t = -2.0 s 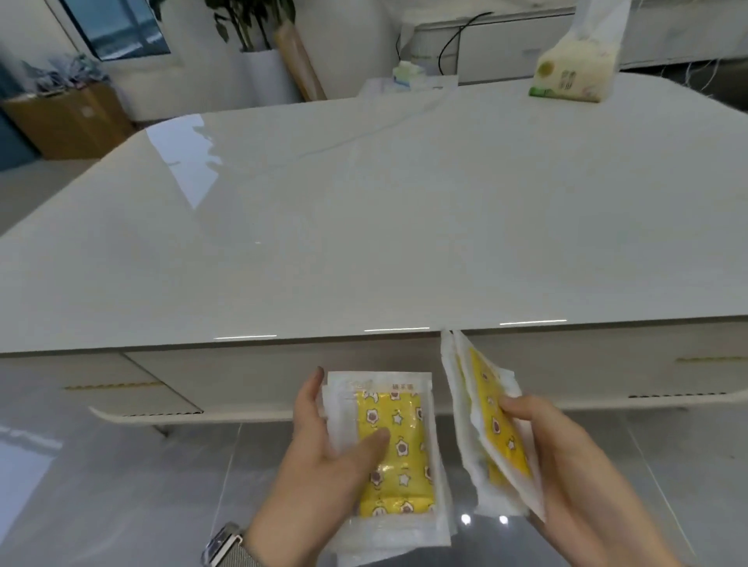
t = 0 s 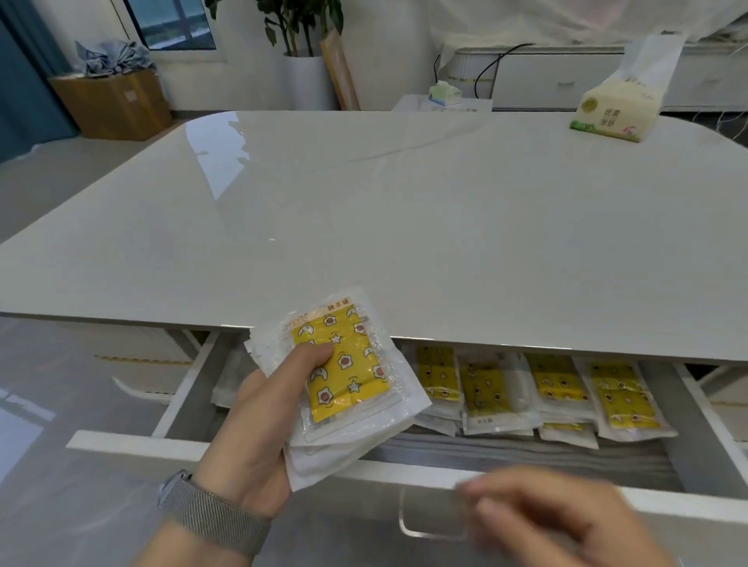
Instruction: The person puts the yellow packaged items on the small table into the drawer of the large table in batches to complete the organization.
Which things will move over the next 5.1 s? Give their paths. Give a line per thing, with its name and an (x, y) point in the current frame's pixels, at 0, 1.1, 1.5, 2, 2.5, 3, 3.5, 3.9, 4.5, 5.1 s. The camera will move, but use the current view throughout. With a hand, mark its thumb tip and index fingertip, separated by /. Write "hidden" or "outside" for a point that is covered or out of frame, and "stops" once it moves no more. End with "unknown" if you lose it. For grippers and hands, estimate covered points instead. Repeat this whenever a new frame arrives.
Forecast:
white table drawer: (444, 468) (257, 517) (257, 517) (257, 517) (257, 517) (257, 517) (257, 517) (257, 517) (386, 478) (412, 426)
stack of yellow packets: (341, 380) (312, 410) (246, 440) (239, 466) (231, 446) (216, 423) (224, 427) (226, 429) (223, 399) (223, 399)
left hand: (319, 349)/(308, 336) (318, 370)/(329, 388) (225, 454)/(201, 460) (203, 459)/(195, 464) (202, 463)/(196, 469) (228, 452)/(224, 459) (262, 452)/(251, 455) (274, 443)/(255, 464) (310, 424)/(249, 470) (322, 408)/(332, 378)
right hand: (458, 527)/(439, 527) (300, 417)/(288, 423) (240, 466)/(230, 435) (212, 440)/(203, 434) (227, 439)/(244, 374) (209, 433)/(214, 378) (242, 444)/(226, 412) (281, 409)/(281, 403) (359, 523)/(345, 478) (405, 514)/(404, 444)

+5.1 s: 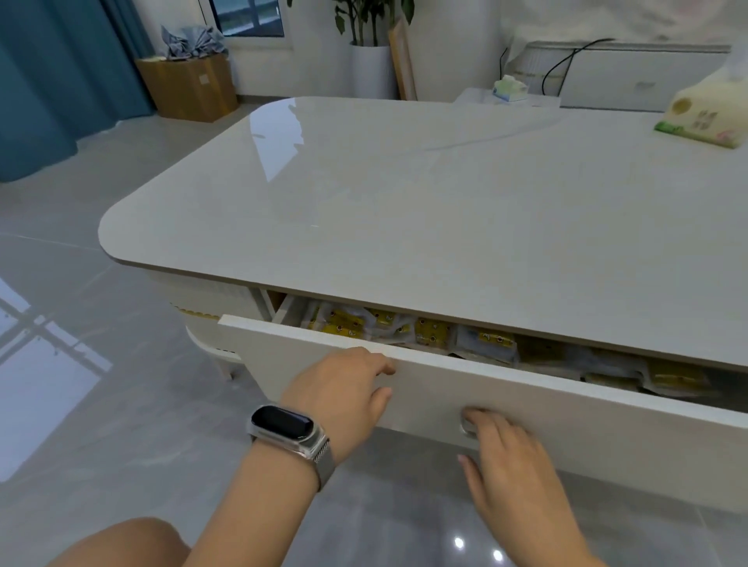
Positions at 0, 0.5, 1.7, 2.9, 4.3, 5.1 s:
white table drawer: (479, 403) (485, 373) hidden hidden hidden hidden
left hand: (397, 375)/(403, 350) (416, 356)/(413, 320) (297, 381)/(319, 351) unknown
right hand: (456, 488)/(461, 423) (487, 449)/(476, 401) (451, 397)/(441, 393) unknown

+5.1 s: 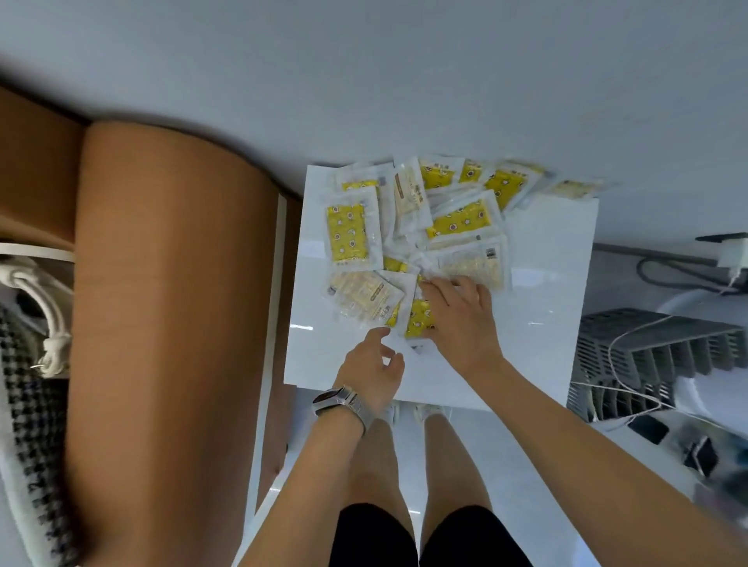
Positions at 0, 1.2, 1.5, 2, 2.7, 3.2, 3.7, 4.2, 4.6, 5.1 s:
bunch of packets with beige label: (421, 318) (319, 345) (323, 349) (344, 358) (271, 350) (278, 350) (281, 354) (275, 358) (229, 441) hidden
pair of yellow packets: (349, 231) (349, 231) (349, 231) (349, 231) (329, 228) (351, 291) (366, 321) (364, 319) (497, 408) hidden
left hand: (397, 347)/(387, 323) (311, 337)/(295, 316) (330, 345)/(331, 331) (357, 332)/(365, 336) (273, 335)/(278, 329) (280, 333)/(285, 327) (284, 334)/(287, 329) (283, 338)/(285, 331) (256, 434)/(278, 345) unknown
right hand: (429, 347)/(431, 294) (358, 322)/(385, 278) (381, 308)/(388, 288) (364, 369)/(363, 357) (310, 238)/(376, 199) (343, 298)/(360, 290) (371, 328)/(365, 311) (368, 329)/(369, 319) (488, 396)/(493, 350) unknown

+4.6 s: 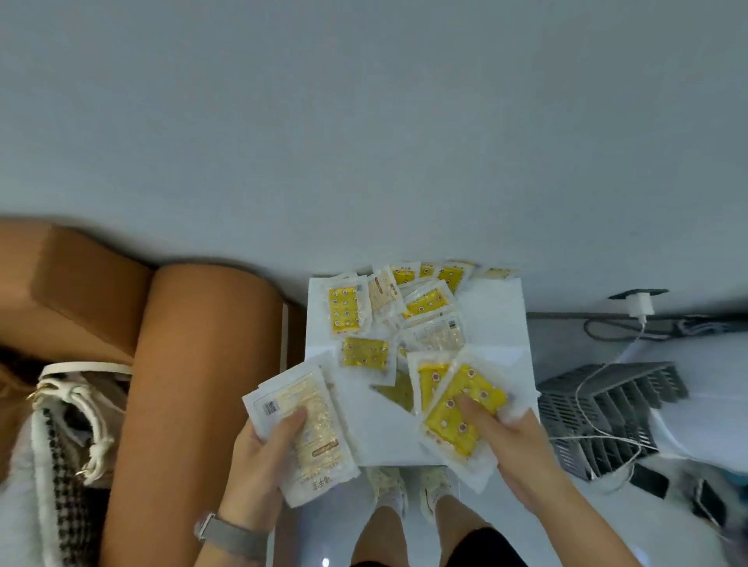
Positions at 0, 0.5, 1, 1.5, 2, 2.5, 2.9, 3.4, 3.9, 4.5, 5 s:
bunch of packets with beige label: (304, 433) outside hidden hidden hidden hidden hidden hidden outside outside outside
pair of yellow packets: (464, 412) outside hidden hidden hidden hidden hidden outside outside outside outside
left hand: (320, 424)/(314, 394) outside unknown
right hand: (454, 399)/(456, 376) outside unknown

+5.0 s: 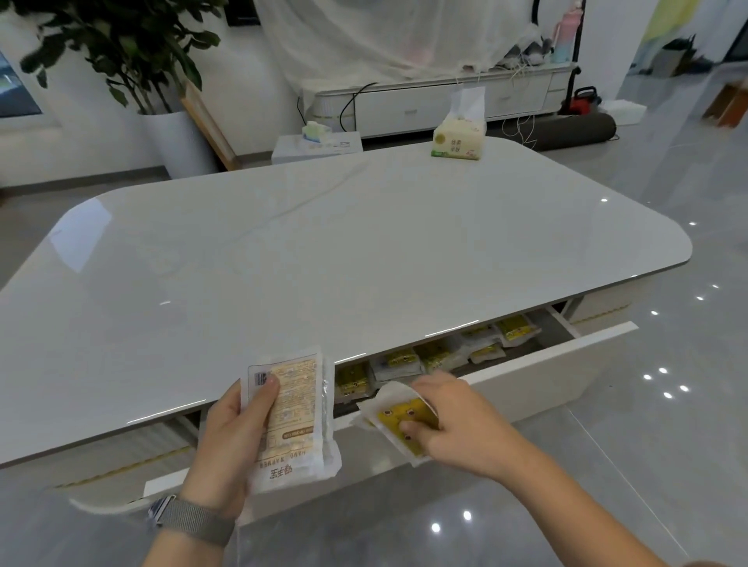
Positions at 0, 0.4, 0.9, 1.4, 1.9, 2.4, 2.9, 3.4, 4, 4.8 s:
white table drawer: (421, 409) (426, 419) (437, 470) (437, 470) (437, 470) (437, 470) (436, 486) (429, 449) (402, 410) (377, 382)
bunch of packets with beige label: (290, 421) (311, 419) (309, 422) (350, 484) (347, 500) (326, 509) (324, 510) hidden hidden hidden
pair of yellow packets: (404, 421) (430, 451) (471, 507) (351, 424) (341, 483) (320, 499) (318, 504) (307, 456) (307, 456) hidden
left hand: (278, 379)/(291, 378) (293, 381)/(310, 379) (279, 381)/(300, 389) (316, 374)/(325, 386) (288, 460)/(282, 470) (289, 467)/(274, 475) (298, 472)/(273, 508) (306, 430)/(264, 480) (277, 454)/(288, 450) (300, 434)/(311, 423)
right hand: (397, 417)/(396, 404) (406, 437)/(404, 427) (439, 493)/(424, 468) (333, 407)/(335, 377) (329, 476)/(351, 453) (332, 505)/(357, 495) (405, 550)/(446, 566) (390, 473)/(410, 488) (397, 485)/(399, 427) (394, 424)/(377, 400)

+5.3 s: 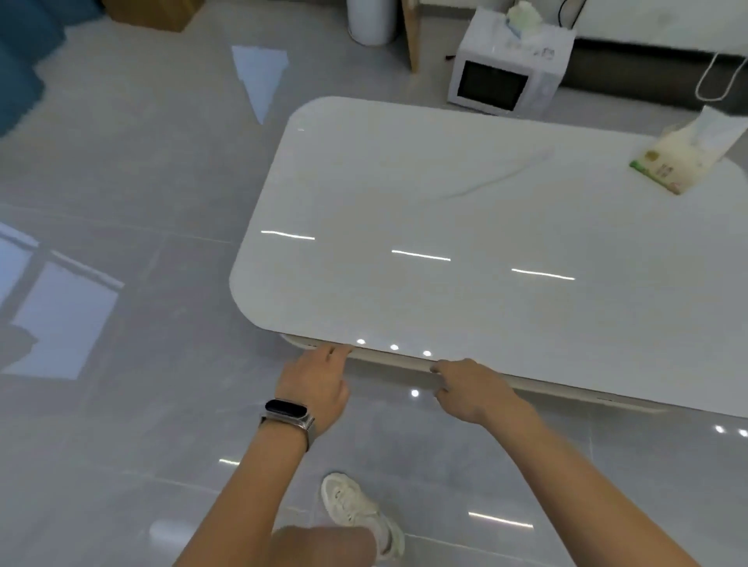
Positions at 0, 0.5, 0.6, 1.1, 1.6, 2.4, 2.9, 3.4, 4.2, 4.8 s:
left hand: (344, 373)/(353, 338) outside outside outside unknown
right hand: (437, 382)/(435, 365) (29, 333)/(45, 256) outside outside unknown

